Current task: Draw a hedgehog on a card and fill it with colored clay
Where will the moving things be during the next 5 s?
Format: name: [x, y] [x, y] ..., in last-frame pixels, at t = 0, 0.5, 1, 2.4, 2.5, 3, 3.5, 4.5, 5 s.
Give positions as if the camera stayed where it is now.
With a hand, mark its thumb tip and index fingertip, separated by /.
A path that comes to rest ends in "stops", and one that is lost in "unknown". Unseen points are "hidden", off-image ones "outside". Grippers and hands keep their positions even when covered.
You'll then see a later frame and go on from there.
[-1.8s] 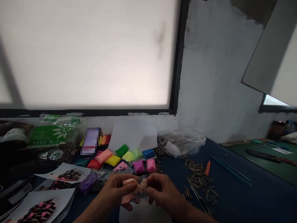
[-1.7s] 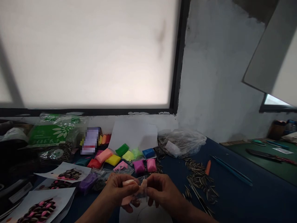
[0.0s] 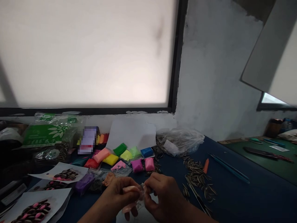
small clear zip bag of peach clay: [133, 199] [132, 198] [122, 180] [130, 197] [134, 187] [135, 190] [134, 195] [115, 182] [115, 182]
left hand: [145, 193]/[141, 195] [142, 194]/[138, 191] [131, 179]/[124, 180] [140, 182]/[137, 186] [138, 181]/[136, 184] [137, 177]/[133, 185] [138, 179]/[132, 187] [147, 182]/[146, 197] [143, 185]/[144, 193]
right hand: [148, 193]/[146, 197] [145, 191]/[146, 196] [151, 188]/[150, 191] [141, 186]/[150, 195] [142, 182]/[151, 191] [144, 184]/[152, 190] [141, 179]/[150, 188] [136, 190]/[143, 190] [138, 192]/[140, 197]

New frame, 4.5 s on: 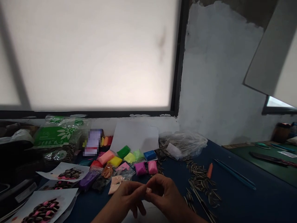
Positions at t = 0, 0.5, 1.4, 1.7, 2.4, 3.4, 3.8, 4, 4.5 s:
small piece of peach clay: [148, 190] [144, 194] [131, 200] [135, 208] hidden outside outside stops
white card with hedgehog outline: [147, 214] [147, 214] outside outside stops
left hand: [151, 185]/[149, 201] [147, 188]/[147, 197] [130, 197]/[131, 202] [136, 203]/[135, 212] unknown
right hand: [140, 193]/[146, 193] [142, 195]/[143, 200] [154, 216]/[151, 221] [150, 218]/[143, 215] [142, 211]/[143, 220] outside outside outside outside

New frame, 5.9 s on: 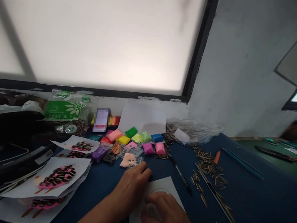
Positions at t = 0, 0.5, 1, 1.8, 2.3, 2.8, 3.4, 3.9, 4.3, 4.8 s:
small clear zip bag of peach clay: [130, 161] [130, 161] [130, 161] [130, 161] [130, 161] [132, 166] [137, 166] [140, 169] [140, 171] [143, 171]
left hand: [142, 178]/[147, 182] [141, 177]/[145, 182] [149, 159]/[144, 167] [149, 163]/[143, 172] [151, 160]/[150, 163] [132, 165]/[141, 154] [146, 168]/[140, 167] [146, 174]/[142, 171] [148, 174]/[143, 174] [153, 171]/[145, 173]

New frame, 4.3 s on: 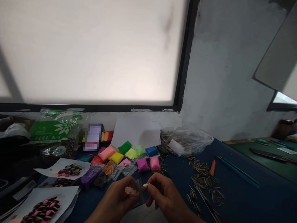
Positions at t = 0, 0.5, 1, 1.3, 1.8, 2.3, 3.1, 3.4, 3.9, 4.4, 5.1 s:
small clear zip bag of peach clay: [134, 192] [136, 192] [138, 197] [137, 199] [134, 208] [133, 213] [122, 192] [114, 191] stops
left hand: [141, 197]/[136, 197] [146, 193]/[138, 195] [144, 200]/[144, 199] [144, 194]/[142, 200] [144, 194]/[142, 198] [147, 192]/[142, 193] [126, 178]/[132, 177] [133, 203]/[137, 207] [132, 209]/[137, 206] [137, 198]/[136, 209] [137, 199]/[137, 210]
right hand: [143, 183]/[146, 190] [143, 186]/[148, 190] [144, 192]/[148, 192] [142, 194]/[145, 199] [146, 197]/[143, 203] [144, 198]/[142, 198] [145, 201]/[142, 210] [151, 221]/outside outside outside outside

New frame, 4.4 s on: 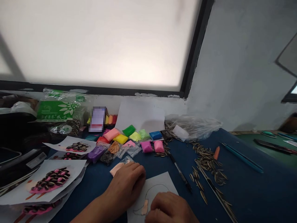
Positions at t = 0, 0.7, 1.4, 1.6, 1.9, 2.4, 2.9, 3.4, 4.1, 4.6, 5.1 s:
small piece of peach clay: [145, 208] [144, 209] [144, 209] [144, 209] [145, 207] [147, 199] [150, 192] stops
white card with hedgehog outline: [152, 199] [152, 199] [152, 199] [152, 199] [150, 198] [150, 193] [148, 187] stops
left hand: [142, 175]/[141, 183] [142, 176]/[141, 185] [142, 174]/[141, 184] [141, 175]/[141, 185] [142, 179]/[142, 182] [136, 175]/[137, 180] [134, 178]/[139, 179] [136, 213]/[151, 175] [138, 218]/[154, 176] [140, 215]/[153, 174] [140, 215]/[154, 175]
right hand: [147, 213]/[147, 222] [152, 201]/[149, 206] [149, 205]/[148, 202] [150, 198]/[147, 200] [156, 194]/[151, 200] [156, 195]/[149, 197] [158, 197]/[156, 206] [156, 189]/[152, 193] [156, 195]/[153, 200] [157, 195]/[153, 198] [156, 194]/[155, 204]

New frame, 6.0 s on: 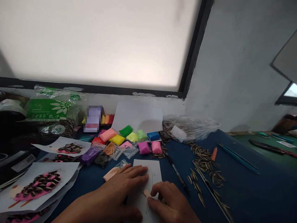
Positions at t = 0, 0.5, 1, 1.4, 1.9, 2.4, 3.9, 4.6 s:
right hand: [153, 199]/[150, 205] [150, 204]/[149, 211] [153, 200]/[151, 206] [148, 209]/[149, 216] [150, 203]/[149, 211] [157, 196]/[148, 193] [155, 200]/[147, 194] [153, 202]/[147, 202]

